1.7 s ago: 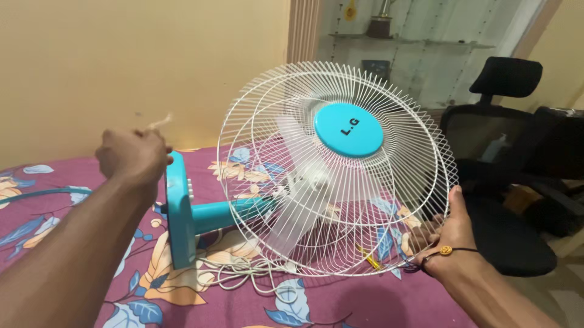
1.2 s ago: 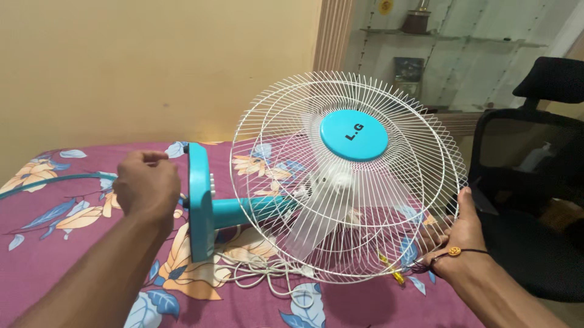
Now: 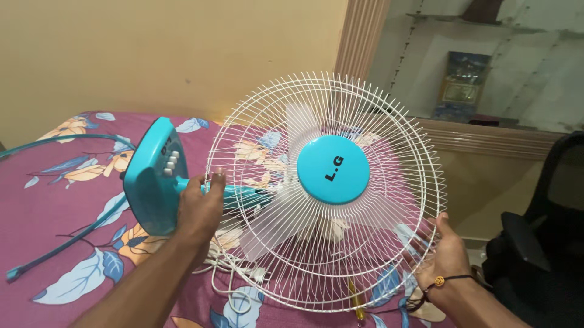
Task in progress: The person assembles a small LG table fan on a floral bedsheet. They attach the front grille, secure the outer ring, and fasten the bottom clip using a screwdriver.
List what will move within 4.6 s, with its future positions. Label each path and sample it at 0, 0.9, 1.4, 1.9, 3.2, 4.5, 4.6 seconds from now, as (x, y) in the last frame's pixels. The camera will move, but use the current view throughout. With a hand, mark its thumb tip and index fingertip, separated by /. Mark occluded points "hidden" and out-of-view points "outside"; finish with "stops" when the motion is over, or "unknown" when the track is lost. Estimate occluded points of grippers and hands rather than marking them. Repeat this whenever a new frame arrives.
white wire front grille with teal LG cap: (329, 186) (318, 196) (321, 191) (317, 184) (323, 172) stops
left hand: (221, 170)/(201, 177) (219, 188)/(213, 192) (223, 183)/(208, 186) (220, 167)/(209, 184) (234, 156)/(221, 167) (224, 173)/(213, 187) (225, 173)/(217, 188)
right hand: (445, 217)/(424, 218) (426, 223)/(428, 223) (430, 213)/(421, 216) (425, 185)/(417, 198) (427, 164)/(403, 175) (443, 171)/(426, 195) (442, 173)/(427, 196)

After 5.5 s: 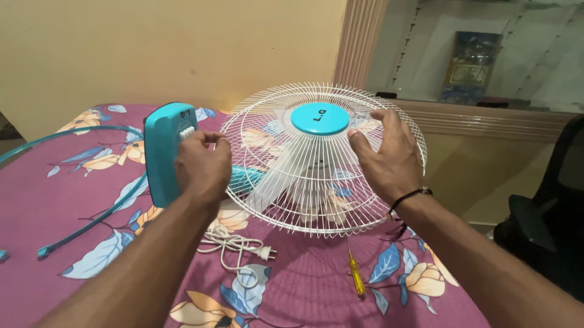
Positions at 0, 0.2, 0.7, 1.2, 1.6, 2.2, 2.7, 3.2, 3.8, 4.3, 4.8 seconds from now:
teal plastic outer ring: (78, 129) (78, 129) (78, 129) (78, 129) (78, 129) (78, 129) (78, 129) (108, 134) (103, 134) (76, 115) (96, 134)
left hand: (223, 139)/(219, 138) (202, 151)/(204, 148) (80, 240)/(97, 233) outside outside (4, 290)/outside (1, 273)/outside (22, 253)/(11, 276) outside outside outside
right hand: (353, 134)/(378, 116) (350, 141)/(372, 128) (300, 209)/(319, 181) (183, 297)/(191, 285) (178, 257)/(181, 248) (141, 226)/(146, 226) (139, 234)/(140, 237) (124, 242)/(129, 244) (127, 250)/(137, 255) (115, 256)/(128, 254) (126, 253)/(124, 254)

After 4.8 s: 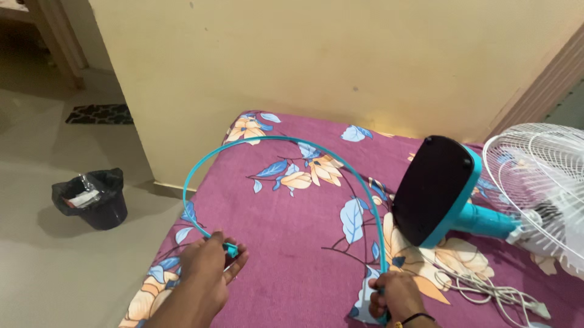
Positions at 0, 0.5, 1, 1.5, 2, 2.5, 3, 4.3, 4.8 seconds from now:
teal plastic outer ring: (283, 138) (304, 124) (343, 70) (573, 31) outside outside outside outside (574, 119)
left hand: (222, 237)/(226, 241) (246, 267)/(250, 273) (295, 242)/(297, 244) (500, 278)/(493, 277) outside outside outside outside outside/(563, 203)
right hand: (379, 281)/(378, 282) (405, 264)/(404, 253) (482, 272)/(471, 257) outside outside outside outside outside outside

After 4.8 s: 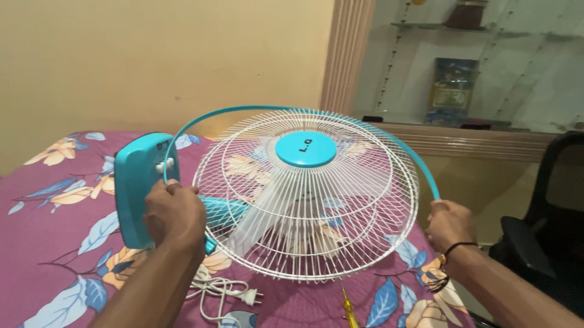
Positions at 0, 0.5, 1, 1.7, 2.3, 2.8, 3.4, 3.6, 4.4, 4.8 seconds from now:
teal plastic outer ring: (292, 108) (295, 105) (301, 95) (299, 93) (300, 92) (300, 101) (300, 93) (307, 89) (304, 154) (306, 148)
left hand: (169, 181)/(182, 187) (168, 181)/(177, 187) (183, 182)/(190, 187) (176, 180)/(187, 185) (179, 179)/(190, 185) (174, 186)/(185, 191) (158, 223)/(161, 210) (158, 231)/(160, 217) (152, 219)/(145, 209) (159, 229)/(144, 226)
right hand: (437, 205)/(428, 214) (421, 181)/(419, 190) (421, 178)/(415, 185) (419, 177)/(413, 182) (420, 179)/(414, 184) (421, 178)/(414, 185) (446, 215)/(436, 213) (453, 235)/(446, 227) (451, 208)/(441, 206) (459, 224)/(453, 215)

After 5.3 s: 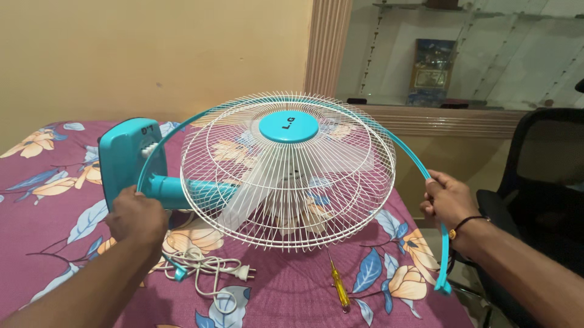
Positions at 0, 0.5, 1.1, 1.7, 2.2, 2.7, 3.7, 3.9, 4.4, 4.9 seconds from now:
teal plastic outer ring: (290, 100) (288, 101) (293, 100) (291, 102) (293, 107) (294, 122) (293, 102) stops
left hand: (142, 197)/(146, 192) (139, 202)/(139, 196) (171, 215)/(175, 209) (190, 205)/(179, 193) (191, 204)/(186, 197) (185, 202)/(187, 199) (173, 196)/(169, 190) (173, 198)/(173, 194) (175, 200)/(177, 197) (172, 198)/(169, 192)
right hand: (427, 181)/(423, 173) (432, 187)/(427, 178) (433, 198)/(428, 194) (410, 196)/(405, 181) (400, 205)/(396, 190) (411, 193)/(410, 180) (417, 185)/(412, 173) (421, 185)/(419, 174) (420, 189)/(414, 178) (422, 188)/(415, 177)

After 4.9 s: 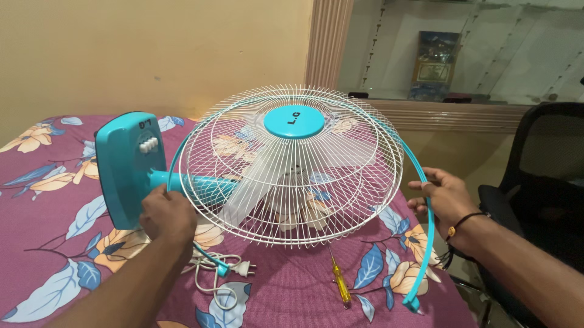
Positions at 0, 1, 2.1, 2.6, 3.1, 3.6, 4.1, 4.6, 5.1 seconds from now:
left hand: (171, 193)/(168, 186) (176, 197)/(176, 189) (191, 198)/(191, 194) (191, 198)/(193, 197) (192, 197)/(194, 194) (190, 198)/(188, 191) (191, 194)/(191, 186) (189, 196)/(186, 185) (187, 195)/(185, 184)
right hand: (424, 185)/(418, 175) (424, 192)/(419, 180) (417, 198)/(414, 178) (421, 199)/(418, 179) (411, 199)/(412, 180) (399, 203)/(400, 185) (395, 192)/(397, 187) (391, 199)/(399, 184) (394, 200)/(399, 185)

